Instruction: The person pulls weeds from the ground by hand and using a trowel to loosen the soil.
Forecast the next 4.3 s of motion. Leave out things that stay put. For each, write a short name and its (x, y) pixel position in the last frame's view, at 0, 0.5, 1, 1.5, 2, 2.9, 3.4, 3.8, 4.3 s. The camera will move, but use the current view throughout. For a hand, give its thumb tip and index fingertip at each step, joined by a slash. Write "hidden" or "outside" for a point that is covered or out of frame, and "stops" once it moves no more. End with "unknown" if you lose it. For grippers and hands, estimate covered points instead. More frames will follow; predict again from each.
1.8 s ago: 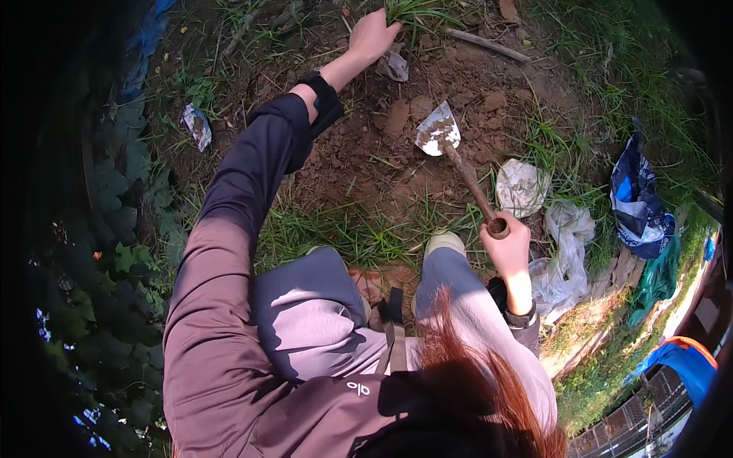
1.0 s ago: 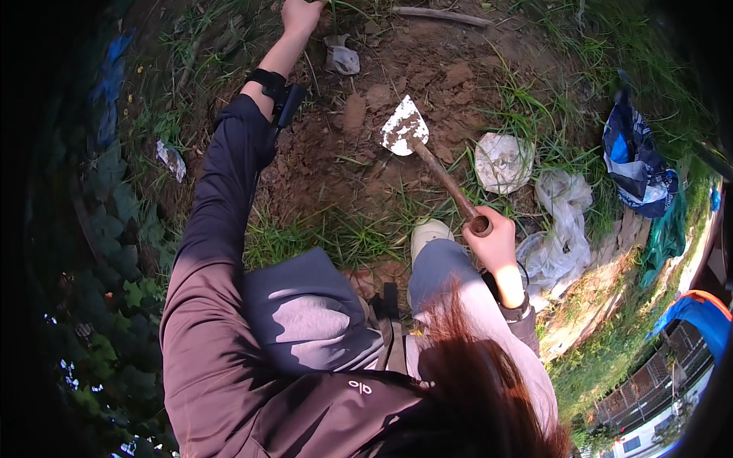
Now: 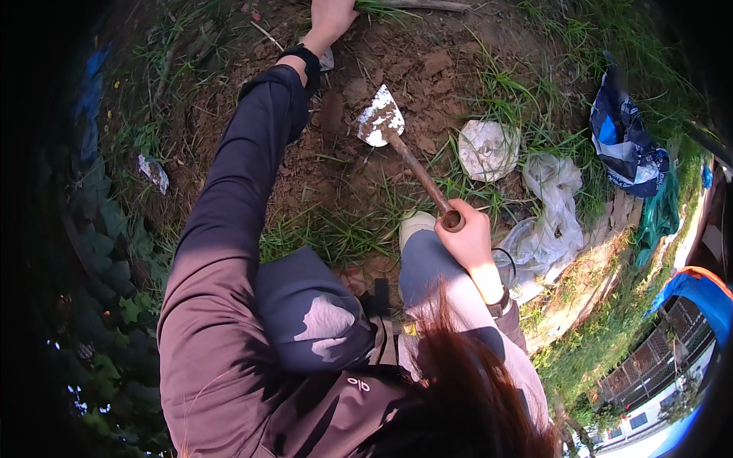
metal hand trowel with rusty handle: (402, 149) (402, 146) (401, 146) (402, 146) (405, 147) (401, 133) (398, 120) (411, 101) hidden
large bunch of green grass weeds: (371, 7) (307, 6) (346, 14) hidden hidden (255, 27) (157, 262) (231, 399) outside
left hand: (356, 12)/(352, 4) outside (322, 25)/(330, 8) outside outside outside/(258, 3) (167, 277)/(172, 273) (239, 398)/(244, 394) outside/(396, 456)
right hand: (442, 218)/(448, 208) (443, 217)/(450, 206) (438, 218)/(447, 207) (440, 218)/(447, 207) (441, 217)/(447, 208) (446, 194)/(449, 184) (440, 165)/(446, 163) (462, 119)/(472, 129) (367, 100)/(385, 104)

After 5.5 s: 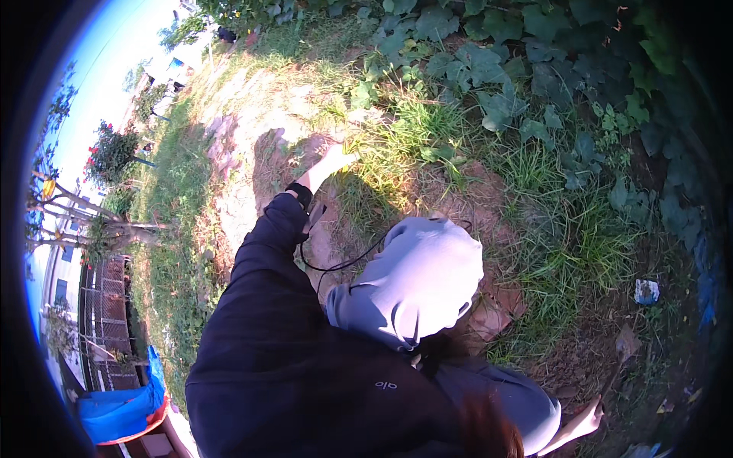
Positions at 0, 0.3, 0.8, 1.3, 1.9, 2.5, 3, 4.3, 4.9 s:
metal hand trowel with rusty handle: (614, 373) (565, 339) (585, 356) (563, 366) (550, 339) (543, 323) (542, 336) (546, 315) (538, 331)
large bunch of green grass weeds: (357, 156) (329, 169) (385, 174) (385, 174) (385, 174) hidden hidden hidden hidden
left hand: (359, 159)/(350, 159) (319, 165)/(315, 166) (356, 183)/(346, 159) (383, 169)/(381, 155) (570, 249)/(578, 247) (581, 263)/(583, 263) (567, 278)/(581, 283) (549, 258)/(554, 251) (564, 287)/(576, 273)
right hand: (596, 389)/(587, 394) (561, 372)/(549, 383) (574, 386)/(562, 396) (534, 406)/(540, 406) (525, 363)/(529, 365) (518, 339)/(521, 342) (519, 364)/(521, 366) (523, 336)/(524, 339) (515, 364)/(518, 366)

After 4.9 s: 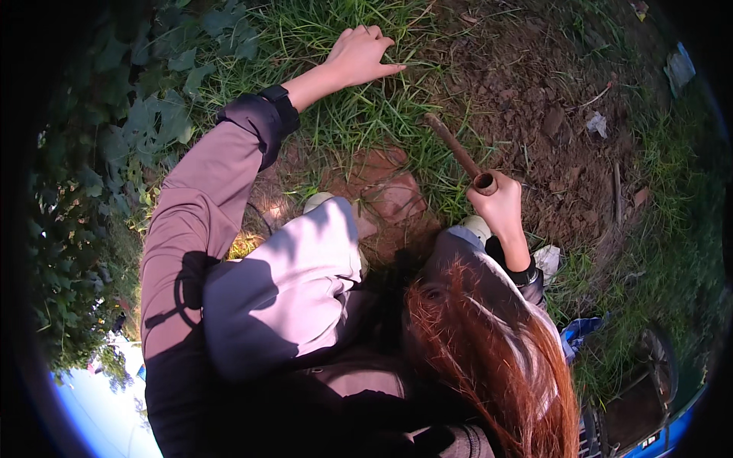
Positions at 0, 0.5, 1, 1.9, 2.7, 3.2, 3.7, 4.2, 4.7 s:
metal hand trowel with rusty handle: (443, 133) (457, 146) (476, 175) (432, 124) (466, 146) (495, 137) (467, 165) (512, 156) (513, 163)
left hand: (400, 68)/(389, 41) (392, 57)/(383, 52) (358, 111)/(348, 105) (353, 92)/(344, 86) (408, 111)/(406, 92) (352, 117)/(358, 111) (352, 94)/(352, 87) (339, 98)/(344, 91) (337, 98)/(341, 92)
right hand: (472, 189)/(478, 182) (486, 204)/(492, 198) (510, 240)/(516, 228) (448, 167)/(456, 164) (489, 205)/(495, 197) (513, 198)/(519, 192) (497, 224)/(503, 216) (530, 235)/(539, 222) (530, 240)/(541, 225)

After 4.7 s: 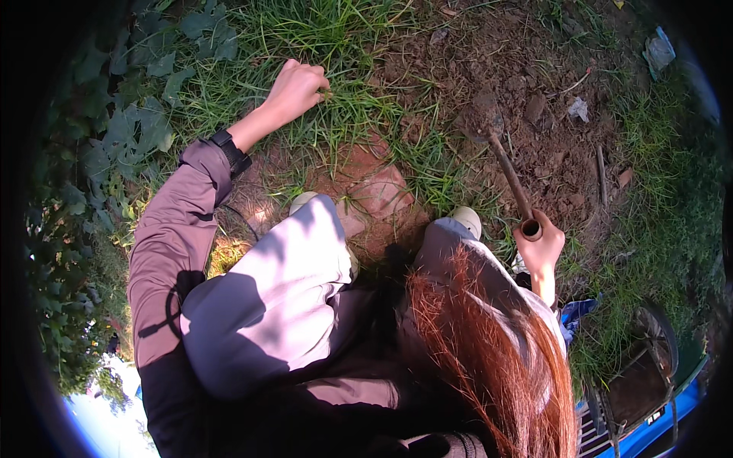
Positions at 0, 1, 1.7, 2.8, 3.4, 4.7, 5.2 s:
metal hand trowel with rusty handle: (499, 151) (505, 146) (508, 149) (527, 159) (525, 159) (458, 138) (458, 168)
left hand: (320, 95)/(324, 89) (416, 99)/(417, 85) (452, 106)/(463, 75) (441, 117)/(446, 114) (439, 126)/(440, 125) (365, 118)/(373, 112) (367, 131)/(375, 124)
right hand: (521, 225)/(531, 210) (517, 213)/(528, 201) (517, 215)/(526, 206) (531, 222)/(533, 221) (529, 221)/(532, 219) (485, 202)/(494, 190) (485, 237)/(495, 220)

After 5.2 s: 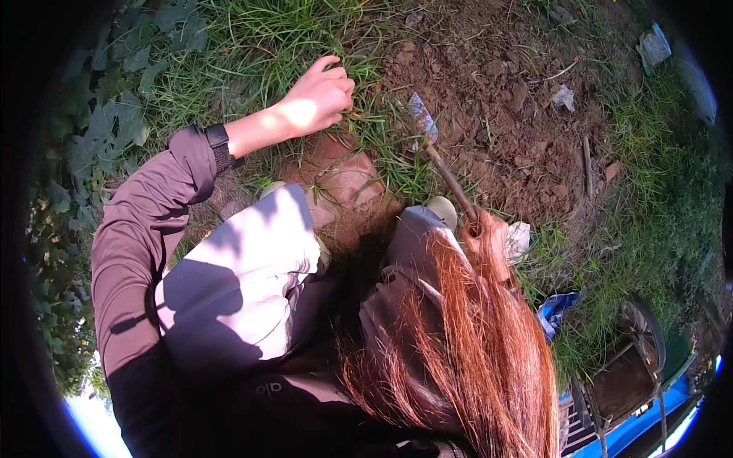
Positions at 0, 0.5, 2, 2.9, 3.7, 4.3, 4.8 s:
metal hand trowel with rusty handle: (434, 156) (436, 165) (427, 136) (461, 77) (460, 57) (468, 71) (461, 64)
small tuft of green grass weeds: (373, 114) (373, 114) (383, 109) (141, 250) (236, 424) (214, 311) (220, 295)
left hand: (336, 118)/(344, 110) (331, 132)/(342, 125) (365, 106)/(370, 96) (143, 251)/(140, 254) (239, 421)/(247, 425) (212, 316)/(213, 321) (212, 295)/(202, 300)
right hand: (462, 228)/(472, 211) (456, 232)/(466, 219) (459, 201)/(466, 188) (500, 134)/(498, 135) (501, 96)/(505, 107) stops

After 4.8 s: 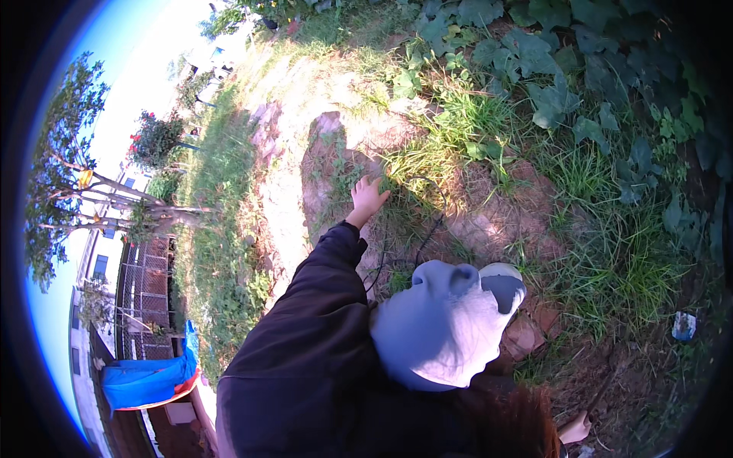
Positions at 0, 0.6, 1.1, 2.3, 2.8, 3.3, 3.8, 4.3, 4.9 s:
metal hand trowel with rusty handle: (605, 384) (602, 395) (595, 404) (606, 386) (606, 393) (603, 387) (605, 386) (606, 388) (582, 399)
left hand: (392, 192)/(383, 177) (409, 155)/(398, 152) (450, 167)/(447, 155) (434, 128)/(445, 123) (428, 225)/(431, 211) (427, 238)/(425, 235) (378, 156)/(368, 151) (395, 225)/(382, 230) (439, 202)/(441, 191)
right hand: (588, 412)/(577, 419) (578, 421)/(571, 424) (567, 430)/(560, 433) (583, 415)/(574, 420) (582, 417)/(578, 418) (581, 413)/(572, 419) (581, 412)/(572, 419) (582, 414)/(573, 420) (543, 435)/(550, 436)

